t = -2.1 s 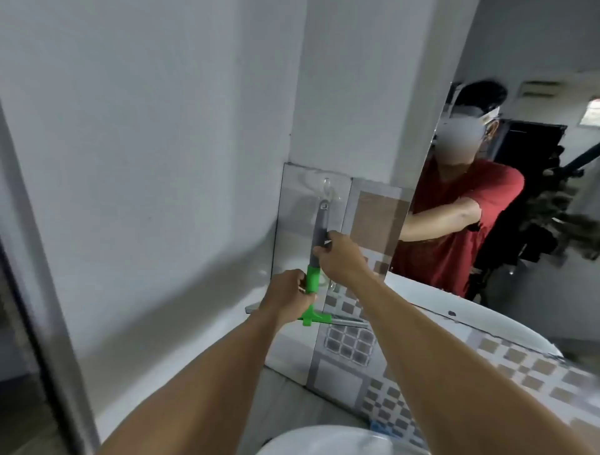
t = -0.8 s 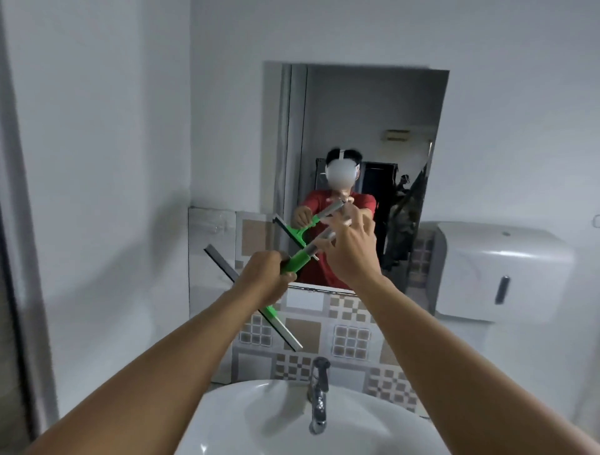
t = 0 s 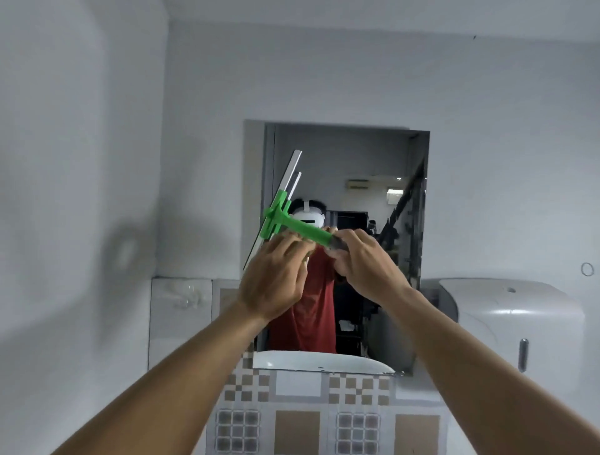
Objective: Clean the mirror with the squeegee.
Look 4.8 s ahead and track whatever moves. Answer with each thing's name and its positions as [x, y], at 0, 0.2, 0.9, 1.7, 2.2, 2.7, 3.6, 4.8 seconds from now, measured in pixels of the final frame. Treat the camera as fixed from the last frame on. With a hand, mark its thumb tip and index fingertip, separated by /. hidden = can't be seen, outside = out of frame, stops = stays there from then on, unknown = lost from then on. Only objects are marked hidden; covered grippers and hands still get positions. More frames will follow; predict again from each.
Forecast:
green and gray squeegee: [307, 232] [307, 216] [297, 186] [366, 187] [401, 186] [401, 229] [333, 260] [378, 249]
left hand: [302, 256]/[307, 248] [297, 295]/[296, 278] [286, 292]/[298, 256] [286, 301]/[298, 261] [286, 302]/[297, 262] [286, 299]/[295, 262] [271, 318]/[281, 280] [286, 244]/[289, 219]
right hand: [340, 248]/[337, 235] [338, 231]/[335, 218] [331, 187]/[322, 181] [402, 198]/[395, 197] [434, 207]/[425, 202] [412, 260]/[407, 255] [315, 280]/[345, 261] [412, 278]/[393, 239]

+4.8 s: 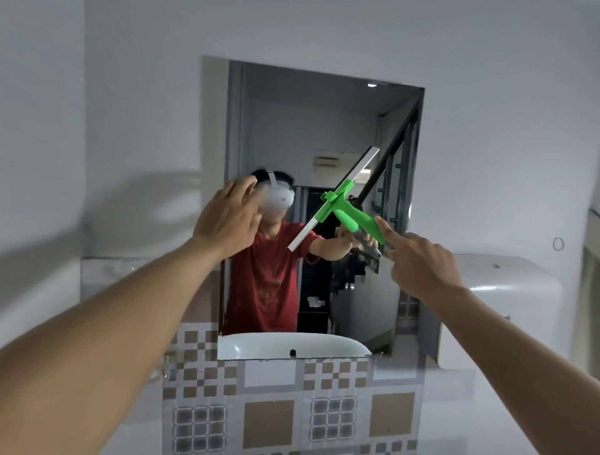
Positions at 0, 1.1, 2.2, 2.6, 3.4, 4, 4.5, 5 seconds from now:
green and gray squeegee: [364, 221] [335, 289] [315, 289] [357, 294] [360, 343] [338, 363] [295, 378] [258, 393]
left hand: [255, 216]/[259, 186] [249, 179]/[260, 148] [247, 186]/[258, 158] [256, 237]/[264, 200] [255, 240]/[261, 204] [254, 245]/[259, 212] [254, 242]/[261, 209] [254, 241]/[263, 208]
right hand: [401, 254]/[381, 211] [315, 316]/[346, 291] [354, 324]/[335, 279] [390, 335]/[376, 287] [356, 394]/[373, 350] [319, 401]/[339, 369] [269, 407]/[299, 381] [231, 439]/[268, 398]

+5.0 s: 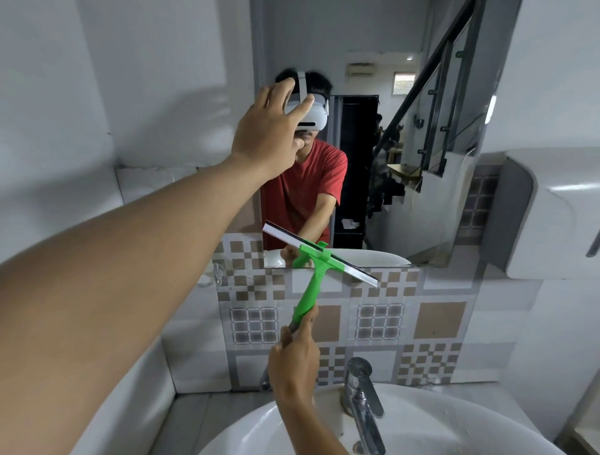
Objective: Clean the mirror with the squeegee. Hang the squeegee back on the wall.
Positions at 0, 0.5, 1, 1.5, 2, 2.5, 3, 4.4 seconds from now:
green and gray squeegee: [308, 297] [317, 308] [323, 321] [363, 334] [446, 331] [441, 362] [325, 357] [185, 283]
left hand: [296, 139]/[304, 95] [295, 137]/[304, 95] [294, 140]/[293, 106] [328, 164]/[331, 133] [438, 343]/[458, 312] [441, 353]/[441, 333] [329, 298]/[330, 277] [181, 241]/[172, 218]
right hand: [286, 334]/[318, 302] [309, 352]/[334, 313] [328, 367]/[342, 320] [376, 374]/[379, 363] [512, 336]/[504, 338] [566, 285]/[568, 196] [340, 228]/[337, 160] [185, 223]/[179, 197]

